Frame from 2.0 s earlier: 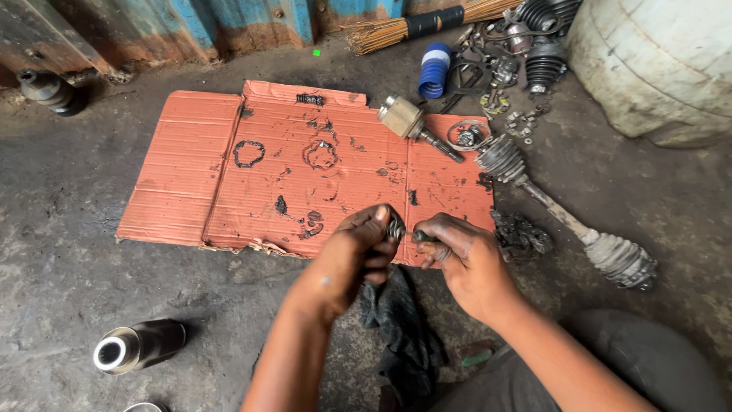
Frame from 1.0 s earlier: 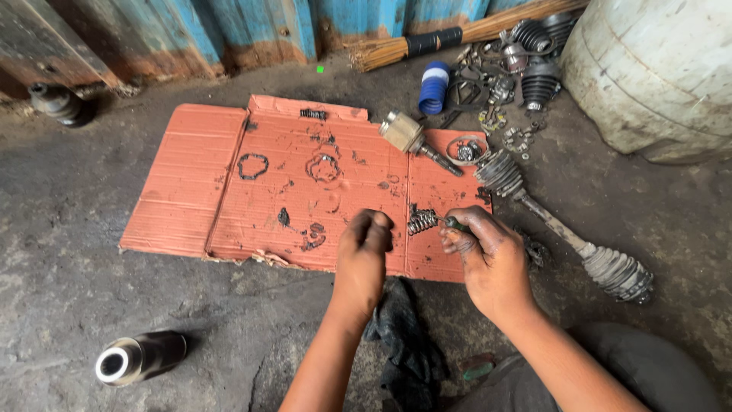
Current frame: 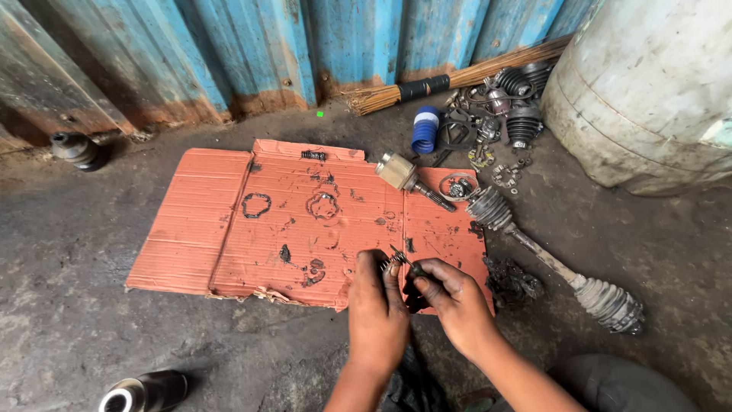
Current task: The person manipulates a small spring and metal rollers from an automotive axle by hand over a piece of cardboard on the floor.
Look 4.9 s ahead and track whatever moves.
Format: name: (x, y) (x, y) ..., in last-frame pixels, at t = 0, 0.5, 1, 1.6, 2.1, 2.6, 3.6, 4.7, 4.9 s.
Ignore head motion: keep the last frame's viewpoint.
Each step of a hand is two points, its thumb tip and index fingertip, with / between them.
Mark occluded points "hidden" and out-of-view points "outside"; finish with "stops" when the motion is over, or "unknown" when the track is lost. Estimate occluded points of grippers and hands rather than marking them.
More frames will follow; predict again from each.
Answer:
small metal coil spring: (395, 262) (391, 282) (405, 250) (401, 258) (408, 252) (398, 265) (430, 246) hidden hidden
small green-handled screwdriver: (415, 269) (420, 278) (435, 257) (429, 263) (437, 260) (428, 266) (449, 254) hidden hidden
left hand: (390, 269)/(382, 261) (381, 269)/(381, 300) (383, 265)/(366, 227) (390, 254)/(390, 255) (399, 261)/(397, 245) (383, 256)/(397, 267) (416, 276)/(394, 256) (413, 283)/(400, 247) (410, 285)/(407, 248)
right hand: (418, 283)/(411, 274) (427, 286)/(420, 275) (428, 268)/(424, 263) (426, 274)/(423, 267) (431, 271)/(428, 268) (425, 275)/(425, 267) (439, 260)/(438, 257) (437, 281)/(424, 263) (436, 280)/(426, 264)

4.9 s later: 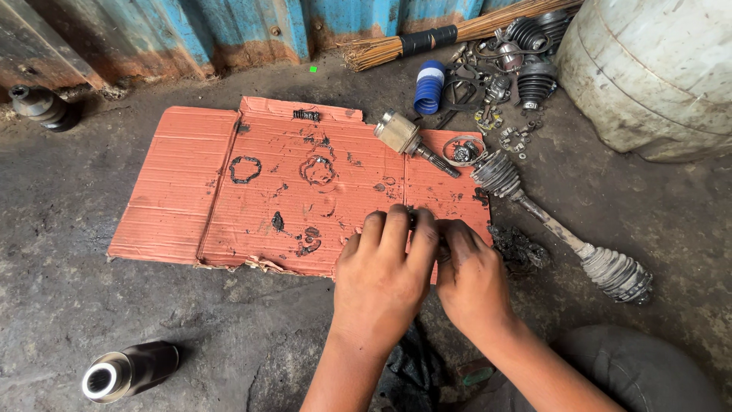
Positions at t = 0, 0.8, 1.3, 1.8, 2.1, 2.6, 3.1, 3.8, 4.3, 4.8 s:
small metal coil spring: hidden (396, 232) (418, 219) (420, 215) (416, 216) (414, 232) (418, 226) (433, 210) (422, 217) (391, 243)
small green-handled screwdriver: hidden (426, 244) (449, 233) (443, 235) (442, 233) (445, 242) (448, 240) (461, 227) (453, 232) (425, 252)
small metal spring cap: hidden hidden hidden hidden hidden hidden hidden (414, 224) (404, 235) (390, 237)
left hand: (423, 251)/(421, 210) (373, 232)/(373, 243) (393, 242)/(387, 213) (399, 245)/(405, 222) (406, 234)/(398, 223) (394, 228)/(392, 263) (378, 220)/(412, 268) (423, 230)/(420, 226) (389, 225)/(403, 241) (374, 233)/(371, 255)
right hand: (446, 247)/(437, 229) (433, 255)/(432, 238) (445, 242)/(448, 233) (439, 243)/(442, 239) (436, 244)/(437, 236) (439, 248)/(443, 238) (440, 248)/(443, 240) (450, 234)/(453, 232) (449, 239)/(454, 229) (437, 259)/(433, 241)

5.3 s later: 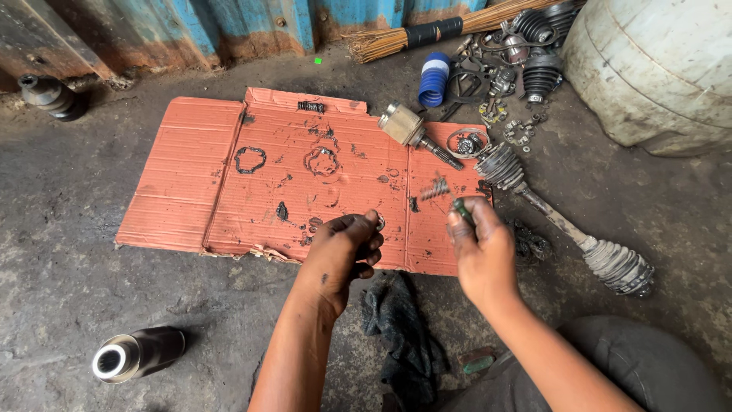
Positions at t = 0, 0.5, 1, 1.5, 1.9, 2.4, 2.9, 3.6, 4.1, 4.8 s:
small metal coil spring: (435, 190) (437, 185) (435, 183) (409, 200) (403, 208) (405, 228) (406, 253) (411, 204) (414, 228) (392, 237)
small green-handled screwdriver: (460, 208) (472, 208) (487, 196) (456, 207) (436, 216) (435, 217) (444, 244) (440, 209) (442, 228) (429, 229)
small metal spring cap: (379, 223) (365, 248) (352, 272) (341, 293) stops
left hand: (373, 215)/(372, 233) (336, 270)/(339, 267) (328, 286)/(329, 276) (379, 207)/(381, 209) (396, 211)/(396, 217) (398, 244)/(406, 217) (401, 237)/(400, 251) (409, 219)/(401, 215) (406, 211)/(403, 220) (395, 214)/(389, 217)
right hand: (449, 219)/(447, 220) (452, 211)/(454, 218) (449, 209)/(450, 215) (427, 225)/(427, 227) (419, 234)/(417, 236) (429, 231)/(428, 230) (447, 258)/(427, 248) (427, 225)/(424, 230) (438, 240)/(431, 245) (437, 244)/(425, 231)

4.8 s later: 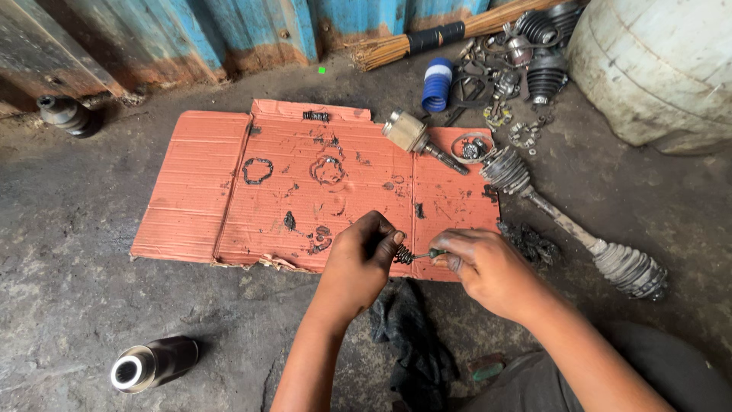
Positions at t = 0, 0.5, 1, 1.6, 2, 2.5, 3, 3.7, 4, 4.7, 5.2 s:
small metal coil spring: (401, 254) (413, 227) (400, 223) (429, 239) (433, 239) (440, 241) (444, 238) (455, 244) (457, 250) (450, 248) (445, 246)
small green-handled screwdriver: (435, 253) (434, 239) (441, 262) (432, 310) stops
left hand: (404, 232)/(398, 235) (409, 232)/(412, 227) (390, 221)/(397, 217) (420, 250)/(426, 229) (427, 249)/(423, 237) (433, 250)/(433, 243) (434, 248)/(432, 241) (443, 242)/(444, 249) (447, 247)/(442, 257) (445, 262)/(437, 257) (436, 247)/(428, 250)
right hand: (447, 260)/(435, 247) (439, 247)/(438, 258) (449, 274)/(445, 276) (447, 253)/(434, 235) (440, 256)/(432, 237) (448, 249)/(443, 231) (452, 247)/(446, 233) (455, 253)/(454, 238) (457, 260)/(453, 244) (459, 250)/(462, 275) (459, 250)/(445, 238)

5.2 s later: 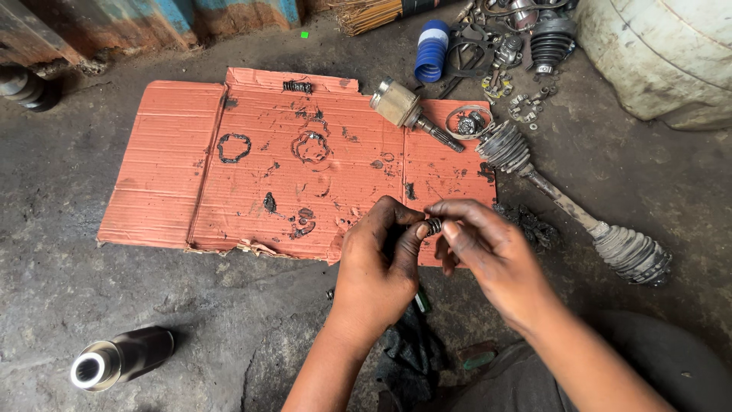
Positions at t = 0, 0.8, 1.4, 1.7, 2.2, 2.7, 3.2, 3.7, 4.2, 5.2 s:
small metal coil spring: (431, 227) (437, 232) (452, 244) (455, 250) (432, 230) (432, 231) (431, 233) (430, 235) (435, 234) (436, 234)
left hand: (421, 227)/(412, 230) (421, 231)/(416, 234) (436, 239)/(430, 240) (440, 244)/(434, 243) (418, 223)/(412, 231) (425, 229)/(414, 237) (416, 216)/(410, 231) (415, 217)/(410, 231) (419, 218)/(414, 233) (421, 219)/(414, 234)
right hand: (445, 230)/(431, 217) (441, 244)/(441, 221) (464, 228)/(449, 244) (458, 229)/(452, 264) (436, 244)/(432, 224) (440, 239)/(429, 243) (437, 249)/(436, 223) stops

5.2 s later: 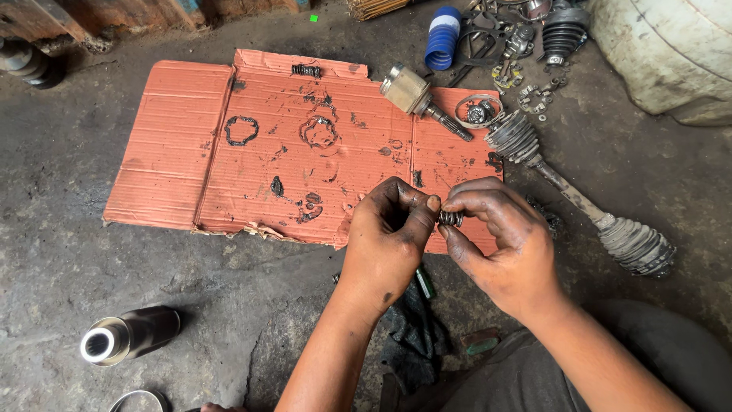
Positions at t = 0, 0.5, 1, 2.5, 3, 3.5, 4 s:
small metal coil spring: (450, 217) (439, 223) (444, 223) (455, 205) (450, 223) (438, 230) (458, 207)
left hand: (434, 202)/(426, 217) (431, 202)/(426, 217) (432, 203)/(441, 203) (443, 212)/(440, 200) (442, 210)/(436, 210) (430, 192)/(437, 223) (461, 236)/(461, 184)
right hand: (447, 235)/(448, 207) (444, 237)/(451, 221) (445, 237)/(455, 215) (463, 218)/(468, 191) (462, 230)/(456, 210) (455, 241)/(447, 220) (475, 224)/(483, 205)

